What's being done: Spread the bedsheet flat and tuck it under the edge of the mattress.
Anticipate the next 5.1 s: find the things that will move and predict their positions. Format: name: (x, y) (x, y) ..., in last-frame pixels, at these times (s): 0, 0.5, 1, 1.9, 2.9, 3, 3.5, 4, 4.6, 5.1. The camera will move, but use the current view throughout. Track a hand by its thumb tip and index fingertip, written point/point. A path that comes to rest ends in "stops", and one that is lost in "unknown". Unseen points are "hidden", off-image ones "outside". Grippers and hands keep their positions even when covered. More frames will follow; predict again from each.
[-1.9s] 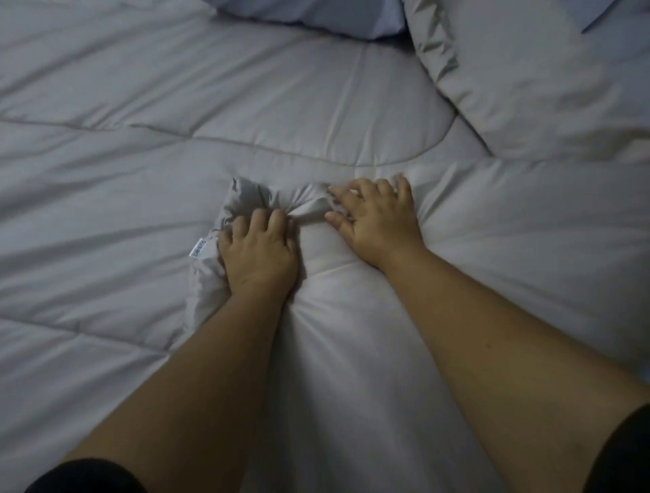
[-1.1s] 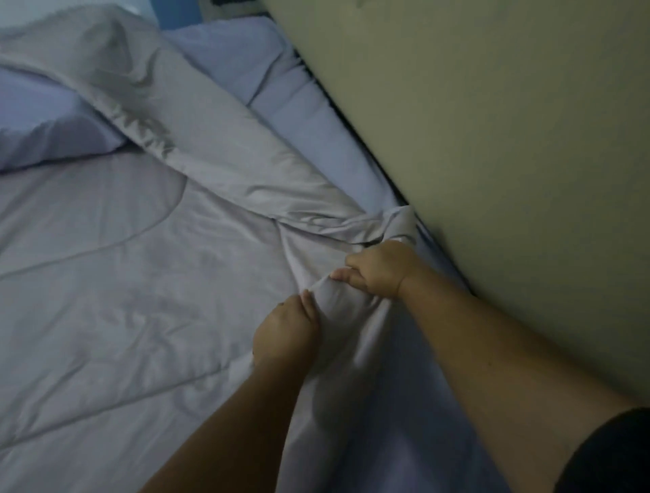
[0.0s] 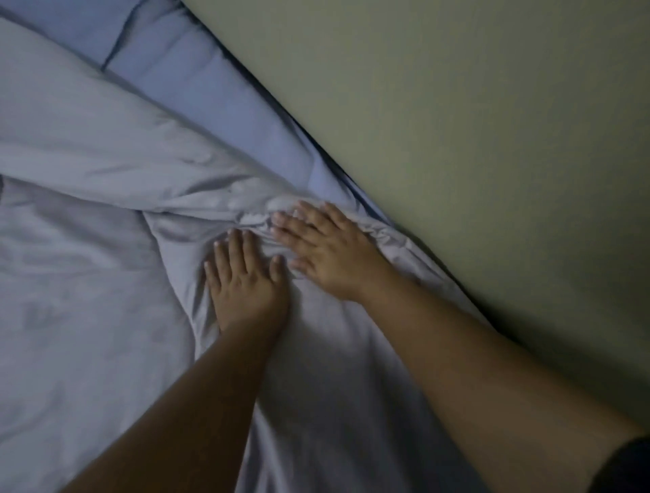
grey quilted comforter: (142, 285) (156, 251) (242, 382) (135, 247) (135, 247) (135, 247) (135, 247) outside outside outside
left hand: (277, 260)/(244, 235) (275, 253)/(242, 227) (409, 415)/(376, 346) outside unknown
right hand: (294, 256)/(285, 225) (310, 203)/(321, 175) (467, 406)/(476, 361) outside unknown

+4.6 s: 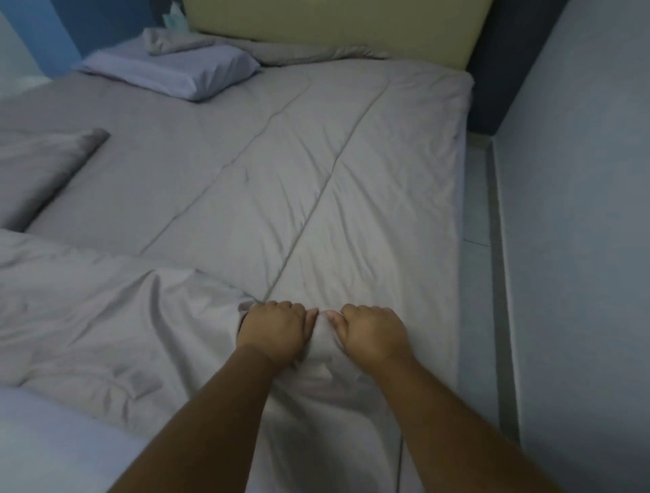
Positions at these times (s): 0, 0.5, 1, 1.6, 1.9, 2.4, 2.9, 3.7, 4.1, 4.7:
grey quilted comforter: (244, 203) (231, 224) (248, 274) (211, 212) (211, 212) (211, 212) (189, 158) (144, 171) (39, 185) outside
left hand: (319, 306)/(298, 315) outside outside (211, 412)/(216, 399) (70, 270)/(83, 250) (23, 149)/(29, 134) (69, 151)/(78, 140) outside outside outside
right hand: (331, 315)/(352, 337) outside outside (246, 386)/(278, 406) (60, 251)/(122, 269) (31, 138)/(62, 138) (80, 152)/(99, 143) outside outside outside

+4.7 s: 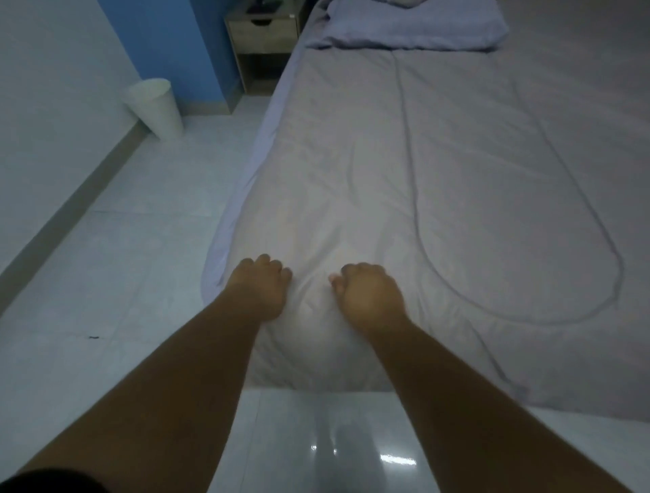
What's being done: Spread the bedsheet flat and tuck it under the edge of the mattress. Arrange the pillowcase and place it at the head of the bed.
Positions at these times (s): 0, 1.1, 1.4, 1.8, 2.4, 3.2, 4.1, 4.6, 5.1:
grey quilted comforter: (467, 173) (461, 162) (461, 162) (461, 162) (461, 162) (577, 60) (450, 49) (444, 71) (431, 88)
left hand: (295, 269)/(293, 253) (220, 152)/(221, 159) (221, 110)/(225, 118) (248, 37)/(251, 44) outside outside outside outside outside/(355, 5)
right hand: (337, 269)/(351, 268) (252, 133)/(260, 142) (243, 101)/(250, 112) (273, 29)/(281, 43) outside outside outside outside outside/(362, 5)

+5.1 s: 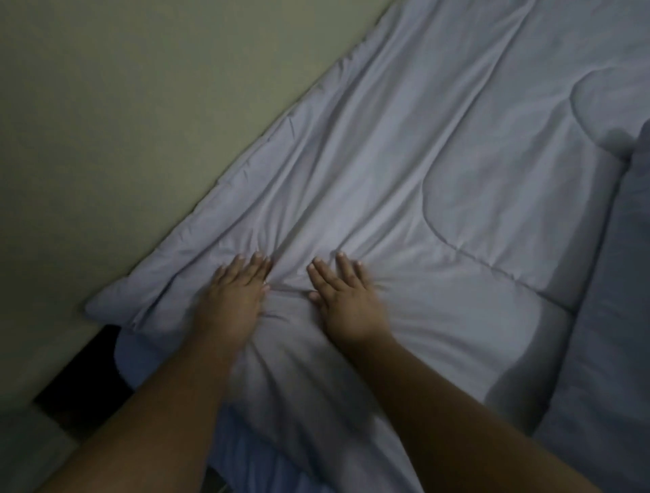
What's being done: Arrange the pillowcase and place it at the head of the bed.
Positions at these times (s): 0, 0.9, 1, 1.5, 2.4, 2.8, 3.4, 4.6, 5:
grey quilted comforter: (416, 224) outside stops

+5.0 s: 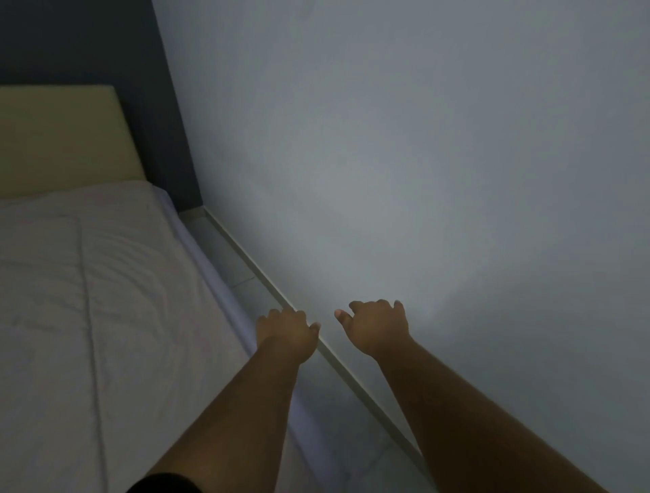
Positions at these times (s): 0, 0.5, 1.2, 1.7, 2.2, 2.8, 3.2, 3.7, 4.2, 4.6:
grey quilted comforter: (102, 325) (102, 325) (102, 325) (102, 325) (102, 325) (57, 210) (64, 202) (49, 210) (75, 202) (94, 202)
left hand: (317, 321)/(299, 314) (306, 248)/(290, 254) (215, 165)/(206, 171) (146, 139)/(136, 145) (90, 147)/(77, 151) (85, 200)/(70, 201) (99, 188)/(90, 194) (73, 200)/(59, 203) (99, 192)/(87, 193) (126, 195)/(116, 197)
right hand: (339, 308)/(355, 307) (317, 228)/(323, 232) (225, 153)/(233, 159) (155, 131)/(163, 139) (94, 142)/(101, 147) (89, 196)/(85, 193) (104, 187)/(103, 191) (78, 195)/(70, 194) (127, 185)/(125, 183) (131, 192)/(130, 188)

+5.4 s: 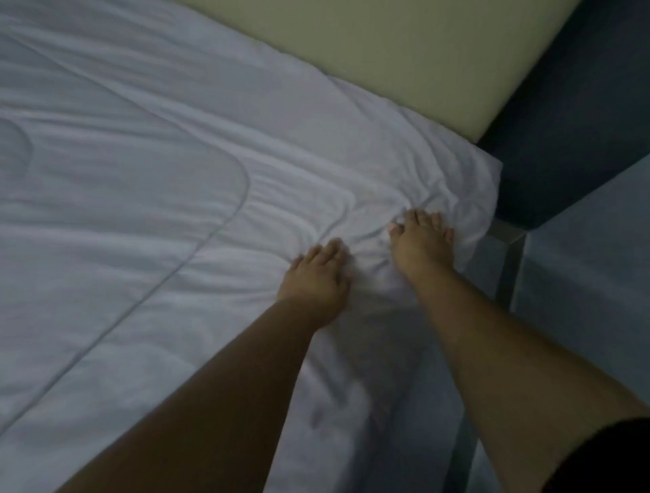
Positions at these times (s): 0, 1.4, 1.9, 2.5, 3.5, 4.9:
grey quilted comforter: (183, 213) outside hidden hidden hidden hidden
left hand: (349, 271)/(344, 240) outside unknown
right hand: (398, 224)/(413, 209) outside unknown

